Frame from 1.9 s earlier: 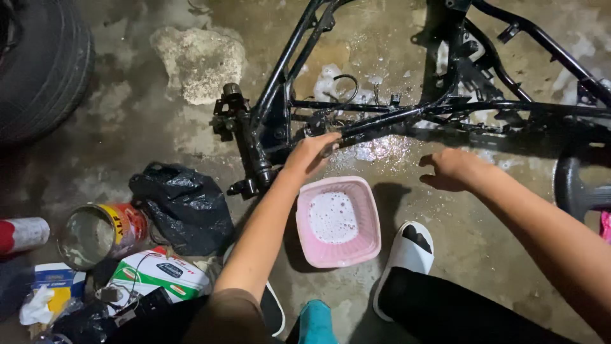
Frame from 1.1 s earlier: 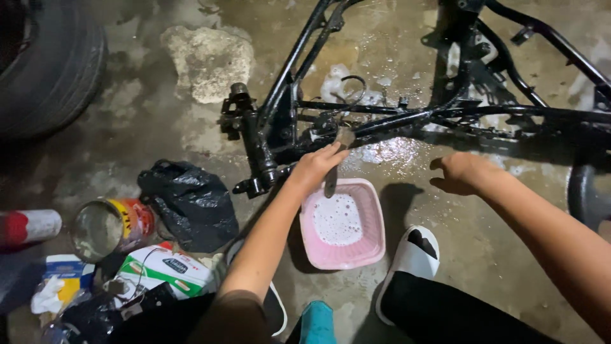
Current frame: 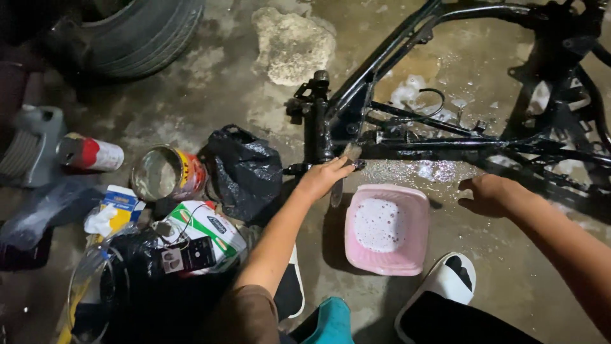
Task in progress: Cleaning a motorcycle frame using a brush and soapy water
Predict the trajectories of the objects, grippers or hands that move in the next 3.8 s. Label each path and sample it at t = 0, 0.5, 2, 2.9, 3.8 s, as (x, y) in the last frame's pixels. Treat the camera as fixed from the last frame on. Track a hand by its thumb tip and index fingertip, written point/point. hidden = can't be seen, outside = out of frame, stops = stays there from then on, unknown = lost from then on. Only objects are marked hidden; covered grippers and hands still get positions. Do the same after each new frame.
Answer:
wooden-handled paintbrush: (343, 172) (401, 166) (345, 162) (312, 144) (308, 143)
left hand: (334, 176)/(352, 167) (403, 167)/(415, 164) (356, 158)/(360, 150) (322, 139)/(324, 128) (320, 138)/(323, 127)
right hand: (460, 201)/(459, 190) (462, 210)/(463, 199) (415, 212)/(425, 201) (417, 207)/(424, 200) (422, 208)/(425, 197)

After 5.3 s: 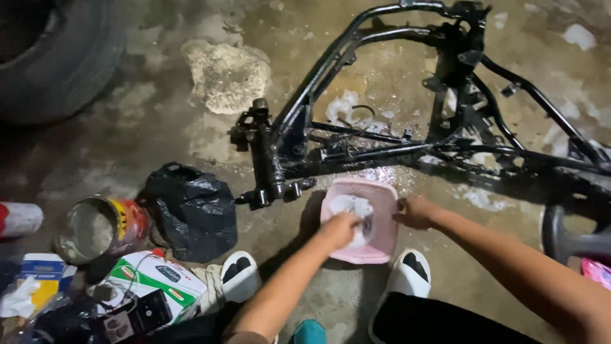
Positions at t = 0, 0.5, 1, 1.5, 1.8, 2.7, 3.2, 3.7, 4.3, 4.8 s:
wooden-handled paintbrush: (363, 226) (254, 159) (264, 159) (275, 144) (283, 145) (305, 162) (295, 157) (305, 171) (326, 128) (347, 166)
left hand: (351, 230)/(360, 225) (264, 153)/(263, 145) (275, 157)/(275, 151) (292, 143)/(291, 135) (290, 144)/(290, 136) (310, 188)/(318, 162) (306, 151)/(307, 144) (304, 181)/(315, 170) (326, 144)/(318, 139) (337, 177)/(338, 178)
right hand: (393, 214)/(399, 210) (386, 216)/(401, 204) (386, 202)/(394, 196) (388, 205)/(397, 202) (383, 205)/(394, 201) (387, 205)/(398, 199) (386, 208)/(395, 201) (388, 203)/(399, 197) (388, 203)/(395, 192) (358, 178)/(353, 170)

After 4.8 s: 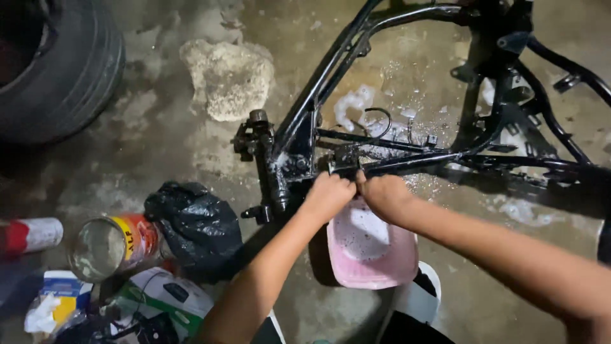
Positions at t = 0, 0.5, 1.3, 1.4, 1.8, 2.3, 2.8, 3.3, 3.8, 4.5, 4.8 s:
wooden-handled paintbrush: (359, 180) (367, 234) (342, 156) (335, 140) (339, 157) (330, 153) (329, 155) (333, 163) (340, 140) (344, 117) (337, 115)
left hand: (347, 191)/(349, 192) (295, 173)/(262, 150) (298, 181)/(270, 162) stops
right hand: (371, 195)/(365, 184) (382, 241)/(386, 243) (356, 163)/(351, 161) (350, 151)/(349, 148) (344, 155)/(350, 147) (342, 164)/(352, 159) (341, 135)/(342, 147) (345, 156)/(350, 151) (350, 152)/(357, 148) (358, 125)/(363, 131) (353, 121)/(352, 123)

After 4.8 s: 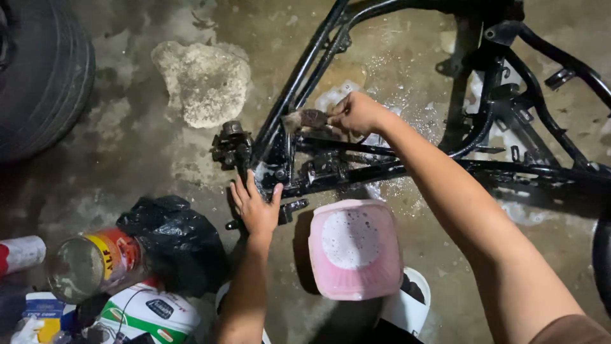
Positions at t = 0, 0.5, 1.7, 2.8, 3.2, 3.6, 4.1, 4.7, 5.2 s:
wooden-handled paintbrush: (314, 118) (312, 137) (315, 127) (315, 153) (314, 148) (311, 153) (313, 153) (311, 161) (313, 164)
left hand: (282, 187)/(249, 172) (285, 182)/(255, 161) stops
right hand: (331, 124)/(331, 125) (336, 138)/(326, 140) (331, 127)/(331, 125) (322, 157)/(327, 154) (324, 137)/(325, 141) (319, 152)/(323, 150) (330, 157)/(327, 150) (331, 168)/(332, 162) (320, 167)/(324, 165)

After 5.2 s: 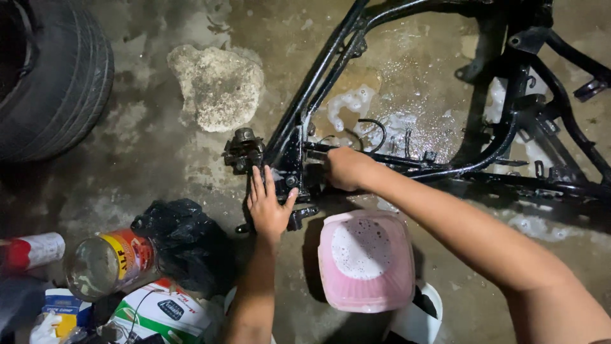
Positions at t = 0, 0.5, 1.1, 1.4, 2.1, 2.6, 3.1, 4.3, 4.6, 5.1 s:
wooden-handled paintbrush: (323, 172) (323, 147) (324, 145) (324, 154) (324, 150) (321, 160) (360, 260) (323, 139) (325, 138) (321, 133)
left hand: (298, 190)/(267, 167) (297, 189)/(267, 167) (296, 190)/(266, 168) (296, 190)/(266, 168) (281, 188)/(267, 167) (279, 188)/(267, 167) (278, 186)/(266, 166) (284, 187)/(268, 168) stops
right hand: (329, 176)/(334, 173) (348, 155)/(345, 150) (339, 152)/(339, 150) (348, 158)/(344, 159) (334, 158)/(337, 153) (344, 171)/(338, 164) (362, 276)/(383, 270) (340, 148)/(338, 140) (342, 138)/(339, 132) (337, 142)/(339, 139)

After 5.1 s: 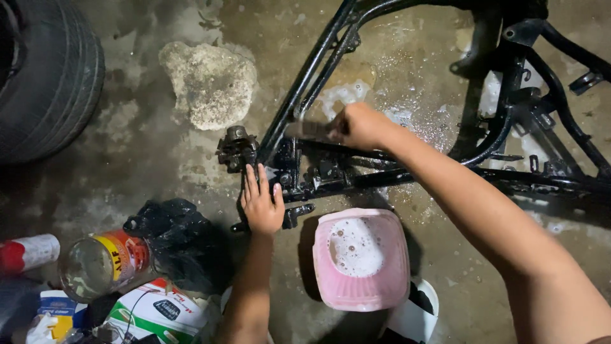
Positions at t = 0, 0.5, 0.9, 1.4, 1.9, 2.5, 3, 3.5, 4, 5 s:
wooden-handled paintbrush: (316, 130) (314, 140) (318, 166) (313, 182) (317, 181) (327, 182) (367, 250) (374, 253) (366, 258) (292, 233)
left hand: (278, 184)/(261, 165) (274, 185)/(260, 165) (273, 185)/(261, 165) (266, 185)/(257, 164) (265, 184)/(255, 165) (269, 183)/(257, 164) (237, 182)/(243, 167) (272, 180)/(256, 173) (257, 195)/(259, 197) (272, 214)/(269, 202)
right hand: (332, 139)/(334, 136) (334, 153)/(332, 148) (343, 175)/(336, 165) (333, 192)/(331, 188) (336, 181)/(332, 181) (331, 189)/(330, 178) (373, 251)/(380, 248) (386, 260)/(384, 254) (378, 265)/(374, 261) (295, 255)/(302, 244)

